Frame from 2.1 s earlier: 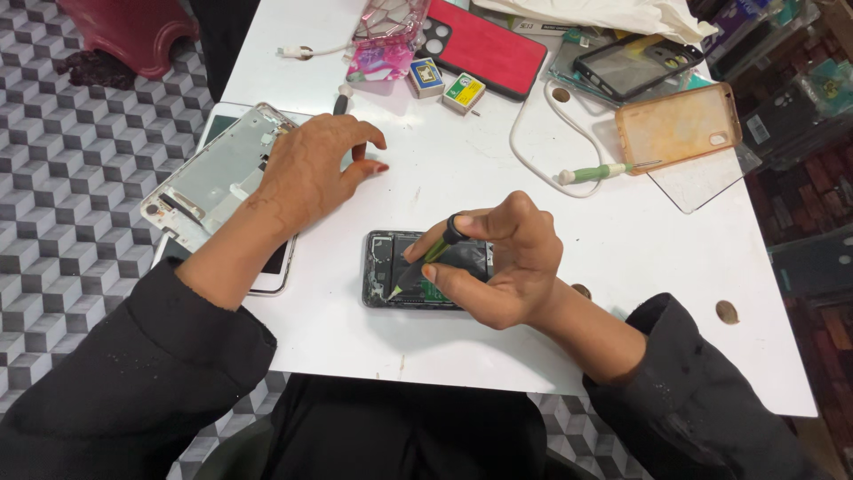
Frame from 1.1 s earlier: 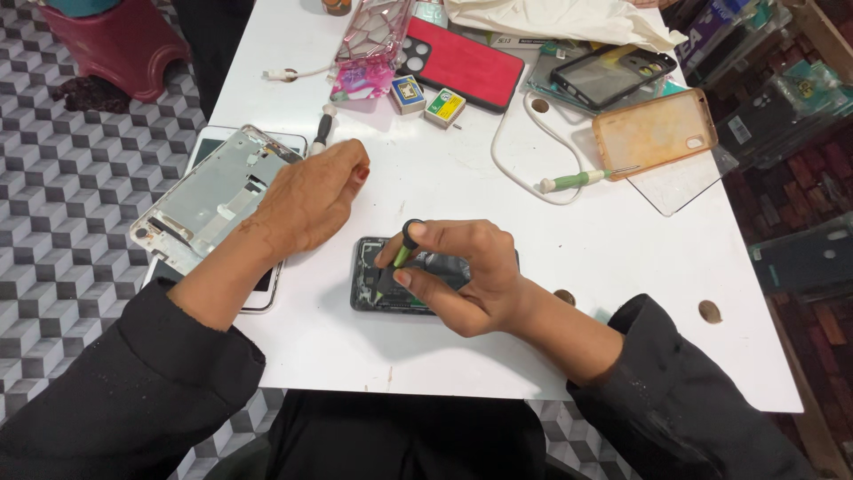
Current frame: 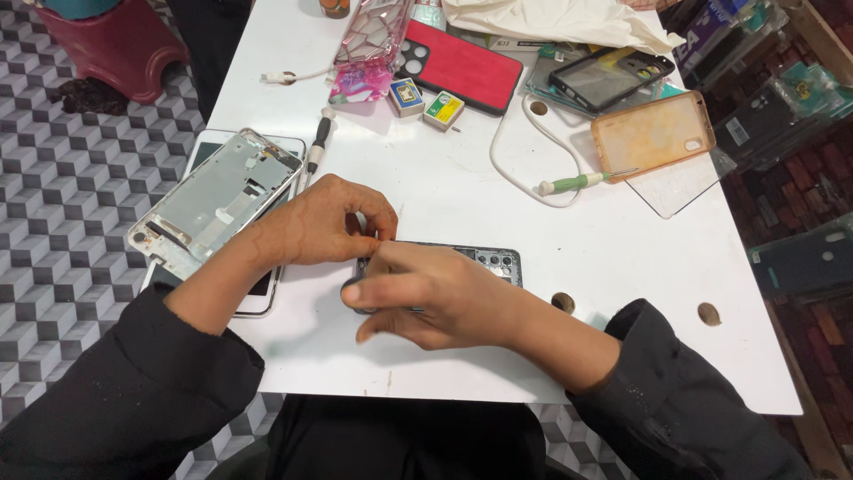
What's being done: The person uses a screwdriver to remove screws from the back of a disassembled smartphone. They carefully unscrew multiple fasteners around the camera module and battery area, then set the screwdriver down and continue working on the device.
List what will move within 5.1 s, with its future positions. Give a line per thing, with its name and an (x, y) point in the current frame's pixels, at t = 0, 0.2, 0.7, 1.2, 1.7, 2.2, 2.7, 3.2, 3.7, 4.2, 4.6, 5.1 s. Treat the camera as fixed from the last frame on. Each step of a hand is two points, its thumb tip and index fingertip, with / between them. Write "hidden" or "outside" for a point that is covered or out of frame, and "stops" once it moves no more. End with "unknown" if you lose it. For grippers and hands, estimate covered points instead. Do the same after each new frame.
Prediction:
green and black precision screwdriver: (360, 291) (362, 287) (372, 285) (375, 279) (388, 280) (383, 293) (387, 282) (389, 264) (386, 271) (383, 291) (390, 281) (430, 207)
left hand: (373, 250)/(383, 247) (376, 251)/(382, 247) (380, 257)/(378, 247) (379, 253)/(381, 243) (381, 255)/(377, 245) (378, 255)/(378, 245) (387, 257)/(379, 246) (362, 303)/(359, 287) (361, 310)/(358, 292) (367, 316)/(364, 297) (369, 315)/(368, 296) (387, 204)/(384, 208)
right hand: (374, 322)/(346, 292) (368, 309)/(355, 271) (370, 322)/(368, 268) (380, 312)/(386, 260) (382, 298)/(388, 257) (379, 327)/(376, 278) (376, 325)/(397, 256) (372, 300)/(407, 227) (372, 304)/(396, 236) (375, 316)/(384, 273) (391, 302)/(404, 255) (393, 227)/(404, 188)

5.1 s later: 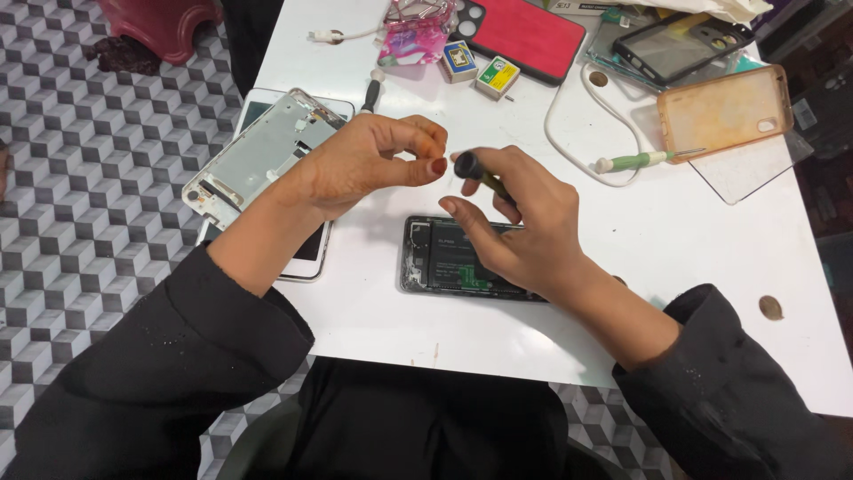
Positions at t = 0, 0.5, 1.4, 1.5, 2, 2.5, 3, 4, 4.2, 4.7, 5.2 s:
green and black precision screwdriver: (490, 181) (484, 214) (428, 243) (424, 253) (429, 259) (432, 263) (432, 259) (452, 236) (461, 199) (457, 210) (455, 211)
left hand: (440, 177)/(435, 180) (440, 211)/(439, 205) (403, 109)/(408, 132) (394, 84)/(398, 126) (392, 77)/(392, 114) (393, 78)/(388, 114) (392, 79)/(386, 115) (395, 83)/(393, 117) (398, 86)/(394, 120) (399, 88)/(397, 121) (396, 89)/(407, 104)
right hand: (448, 201)/(465, 159) (457, 197)/(454, 190) (426, 253)/(419, 236) (428, 264)/(416, 251) (440, 267)/(420, 258) (448, 265)/(425, 262) (448, 264)/(427, 260) (440, 243)/(427, 226) (458, 215)/(477, 136) (461, 217)/(481, 171) (460, 217)/(481, 173)

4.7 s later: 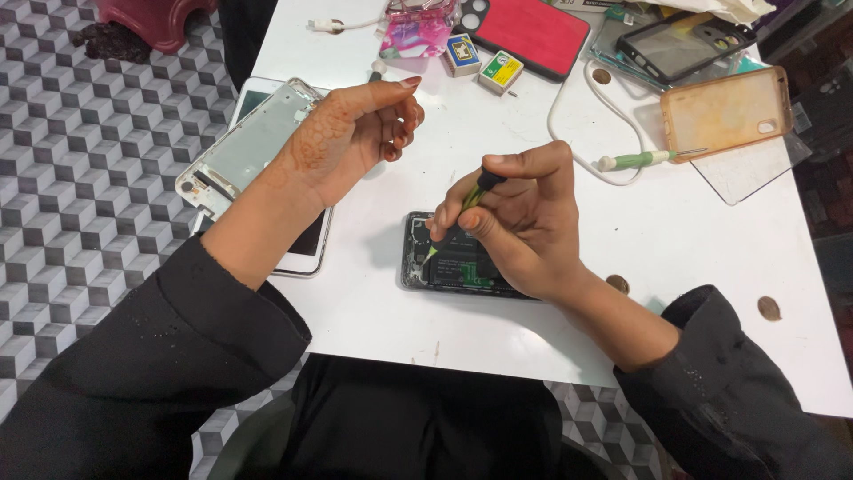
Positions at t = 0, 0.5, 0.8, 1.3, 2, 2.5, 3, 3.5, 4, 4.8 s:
green and black precision screwdriver: (464, 209) (462, 210) (455, 216) (437, 245) (442, 235) (439, 244) (436, 242) (435, 242) (427, 244) (427, 243)
left hand: (405, 82)/(402, 117) (401, 84)/(412, 99) (405, 84)/(402, 117) (407, 86)/(401, 121) (421, 240)/(455, 187) (415, 275)/(434, 247) (410, 268)/(421, 243) (440, 152)/(429, 154) (429, 208)/(416, 193) (423, 221)/(425, 212)
right hand: (467, 217)/(490, 170) (466, 217)/(490, 172) (454, 226)/(474, 181) (435, 275)/(457, 218) (427, 259)/(461, 204) (435, 263)/(470, 214) (438, 254)/(463, 214) (446, 258)/(456, 213) (428, 265)/(443, 223) (416, 279)/(425, 210)

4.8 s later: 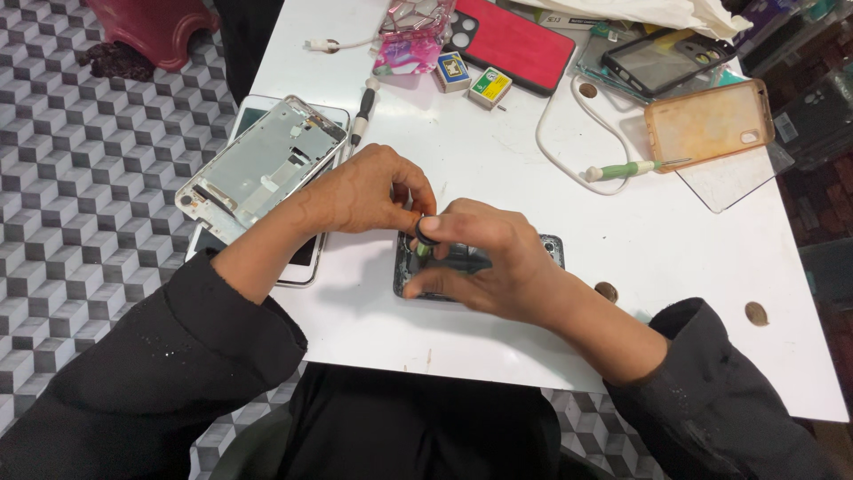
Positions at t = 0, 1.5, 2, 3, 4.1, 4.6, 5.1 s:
green and black precision screwdriver: (422, 249) (425, 251) (433, 241) (431, 255) (441, 243) stops
left hand: (420, 229)/(422, 221) (423, 231)/(423, 220) (425, 227)/(427, 215) (425, 232)/(424, 220) (412, 250)/(425, 230) (409, 273)/(425, 235) (410, 273)/(433, 229)
right hand: (413, 283)/(420, 218) (423, 258)/(426, 223) (424, 268)/(443, 210) (435, 265)/(434, 231) (434, 261)/(460, 217) (438, 271)/(463, 219) (430, 300)/(468, 222)

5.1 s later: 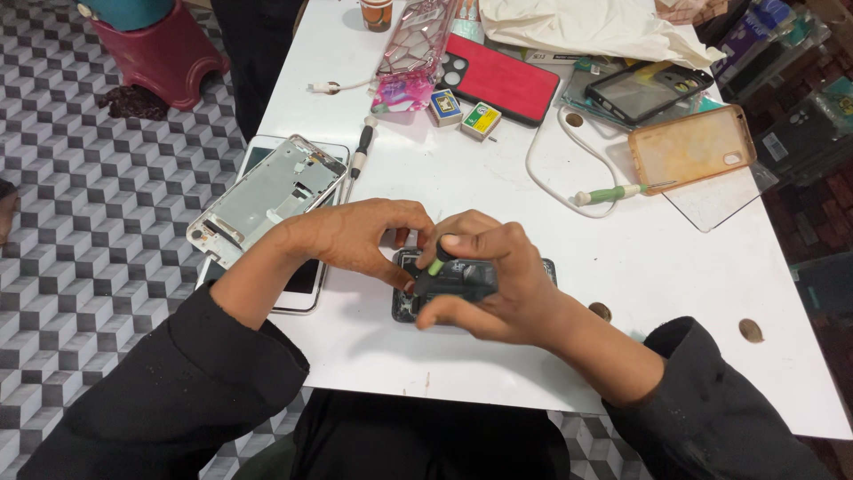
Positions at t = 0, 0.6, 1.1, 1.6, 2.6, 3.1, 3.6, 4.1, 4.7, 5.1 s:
green and black precision screwdriver: (433, 269) (419, 264) (418, 263) (418, 270) (424, 270) (482, 197) (528, 172) (597, 172) (621, 194) (600, 216)
left hand: (406, 296)/(428, 253) (403, 300)/(433, 254) (395, 303)/(422, 259) (396, 304)/(440, 252) (396, 305)/(439, 253) (414, 307)/(445, 250) (471, 285)/(469, 254) (499, 326)/(529, 252) (506, 332)/(527, 253) (508, 336)/(529, 256)
right hand: (421, 320)/(450, 246) (417, 294)/(431, 234) (423, 290)/(431, 234) (415, 297)/(421, 244) (405, 303)/(429, 243) (473, 213)/(505, 162) (525, 188)/(535, 125) (567, 203)/(635, 121) (600, 223)/(659, 138) (584, 252)/(622, 162)

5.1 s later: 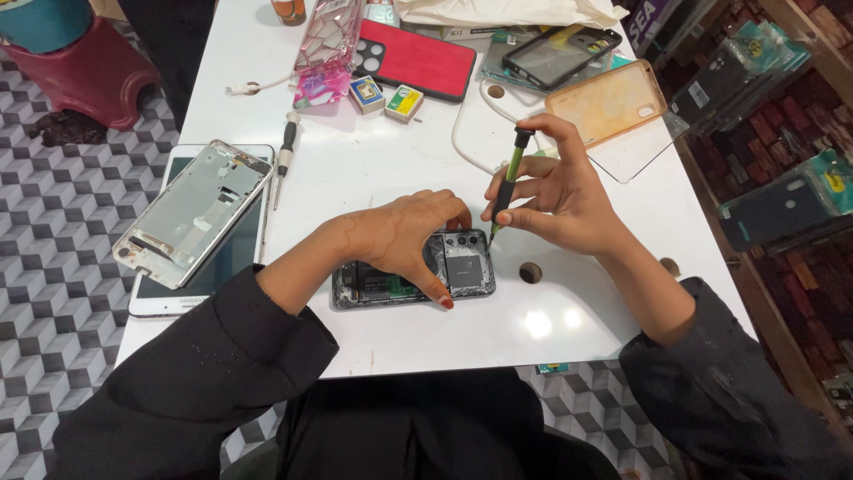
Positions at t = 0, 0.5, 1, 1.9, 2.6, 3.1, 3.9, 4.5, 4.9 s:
green and black precision screwdriver: (509, 183) (506, 190) (526, 229) (518, 214) (518, 208) (506, 209) stops
left hand: (446, 311)/(461, 233) (446, 310)/(462, 232) (445, 313)/(463, 235) (446, 312)/(464, 235) (447, 314)/(482, 249) (446, 313)/(482, 251) (459, 299)/(478, 247) (474, 269)/(486, 254) (474, 270)/(485, 255)
right hand: (502, 219)/(519, 127) (499, 228)/(516, 143) (543, 235)/(564, 215) (546, 206)/(548, 180) (524, 204)/(552, 156) (507, 227)/(524, 173) stops

